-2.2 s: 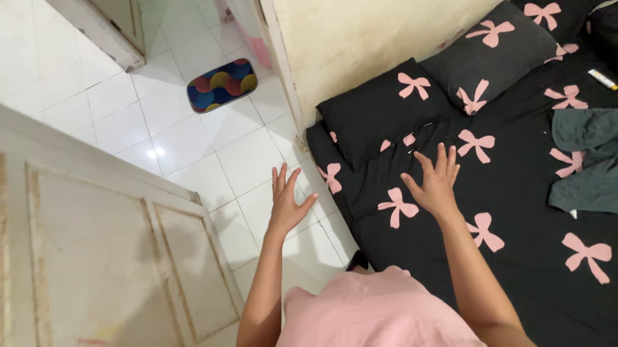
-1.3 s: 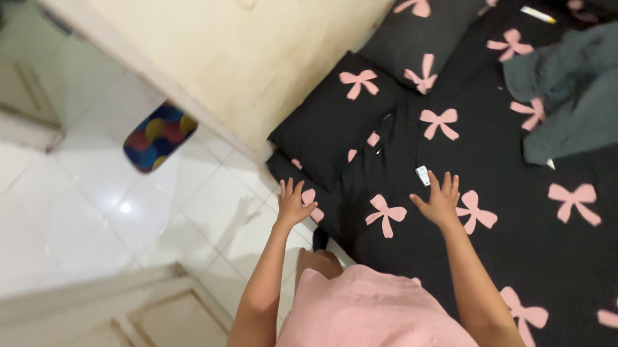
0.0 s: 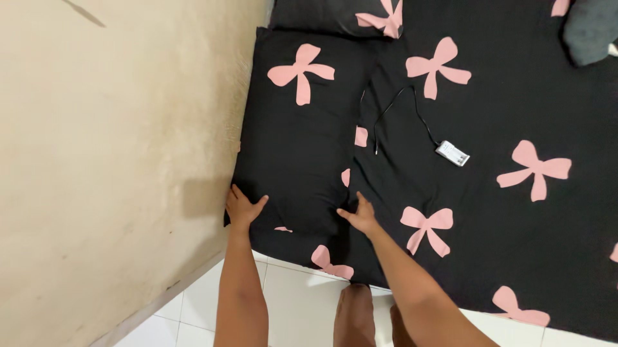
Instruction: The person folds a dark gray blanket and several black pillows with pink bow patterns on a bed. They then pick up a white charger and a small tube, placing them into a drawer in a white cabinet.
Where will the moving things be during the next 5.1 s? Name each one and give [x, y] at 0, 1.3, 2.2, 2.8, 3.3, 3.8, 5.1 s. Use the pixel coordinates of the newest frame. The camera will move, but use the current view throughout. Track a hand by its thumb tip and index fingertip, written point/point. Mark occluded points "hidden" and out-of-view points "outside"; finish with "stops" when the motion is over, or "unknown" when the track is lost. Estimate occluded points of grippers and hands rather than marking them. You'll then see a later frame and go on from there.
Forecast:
black pillow with pink bow: [301, 130] [356, 201] outside outside outside outside outside
left hand: [269, 198]/[233, 183] [313, 278]/[310, 257] outside outside outside outside outside
right hand: [337, 211]/[359, 189] [433, 222]/[400, 223] outside outside outside outside outside

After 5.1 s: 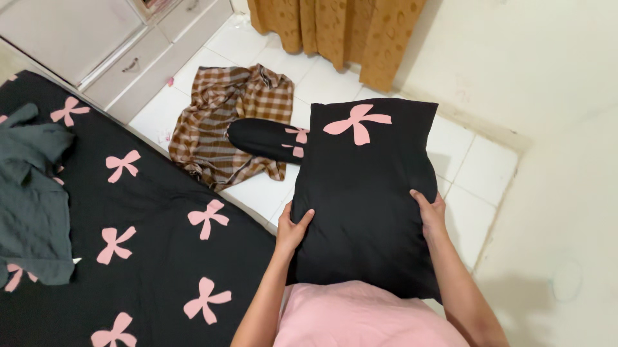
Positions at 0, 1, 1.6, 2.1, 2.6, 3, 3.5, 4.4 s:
black pillow with pink bow: [365, 198] [320, 118] [314, 96] [305, 101] [302, 106] stops
left hand: [312, 210]/[302, 198] [271, 107]/[262, 100] [271, 75]/[262, 74] [268, 83]/[262, 80] [275, 110]/[275, 99] [282, 105]/[278, 95] [241, 94]/[225, 91] [130, 117]/[106, 121]
right hand: [413, 191]/[418, 184] [354, 88]/[356, 89] [339, 56]/[341, 61] [320, 72]/[322, 75] [315, 81]/[316, 77] [291, 96]/[291, 91] [268, 85]/[259, 71] [173, 91]/[149, 61]

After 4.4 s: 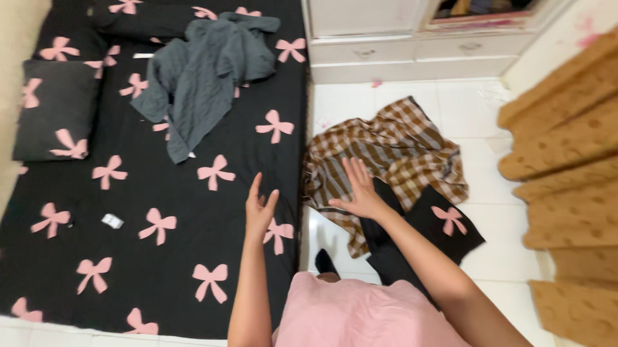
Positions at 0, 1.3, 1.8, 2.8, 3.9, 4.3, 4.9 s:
dark gray blanket: [205, 75] [205, 75] [205, 75] [205, 75] [205, 75] [205, 75] [207, 59]
left hand: [277, 192]/[260, 173] [256, 74]/[237, 59] [256, 42]/[239, 29] [205, 3]/outside [225, 29]/[215, 33] [230, 46]/[221, 51] [212, 35]/[181, 25]
right hand: [331, 203]/[345, 159] [309, 75]/[310, 32] [314, 47]/[312, 9] outside [236, 28]/[220, 10] [228, 33]/[243, 12] [228, 16]/[225, 16]

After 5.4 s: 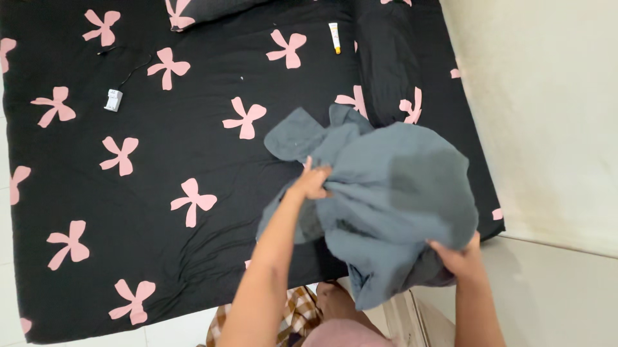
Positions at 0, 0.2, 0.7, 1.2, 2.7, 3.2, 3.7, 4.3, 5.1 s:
dark gray blanket: [381, 193] [381, 194] [285, 229] outside outside outside outside outside outside
left hand: [332, 198]/[333, 167] [319, 190]/[316, 179] [241, 275]/[224, 262] outside unknown
right hand: [429, 239]/[435, 225] [438, 216]/[442, 203] [277, 266]/[276, 238] outside unknown

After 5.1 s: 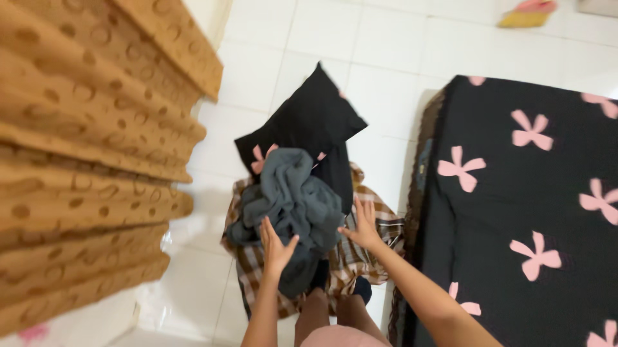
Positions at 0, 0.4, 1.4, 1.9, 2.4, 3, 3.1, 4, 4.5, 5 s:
left hand: [298, 237]/[266, 216] [360, 247]/[348, 203] [406, 328]/[443, 309] outside outside outside outside outside outside outside
right hand: [339, 231]/[357, 197] [382, 253]/[418, 232] outside outside outside outside outside outside outside outside

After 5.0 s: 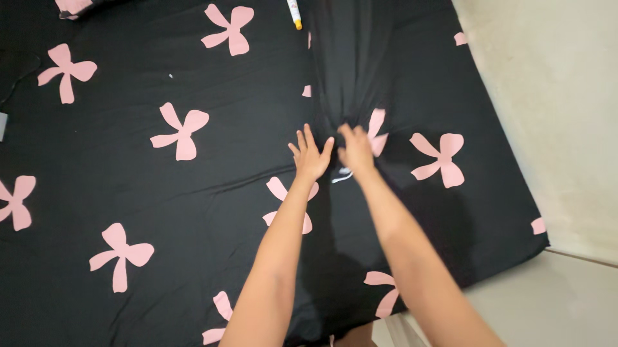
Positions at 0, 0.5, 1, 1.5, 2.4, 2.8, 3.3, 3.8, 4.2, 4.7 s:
black bolster with pink bows: [352, 63] [339, 135] [326, 192] [271, 210] outside outside outside outside outside outside
left hand: [334, 141]/[305, 125] [343, 128]/[294, 108] [303, 130]/[300, 126] [219, 149]/[216, 138] outside outside outside outside outside outside
right hand: [342, 150]/[340, 130] [308, 276]/[307, 257] [318, 346]/[302, 327] [372, 330]/[366, 291] [205, 256]/[165, 263] outside outside outside outside outside

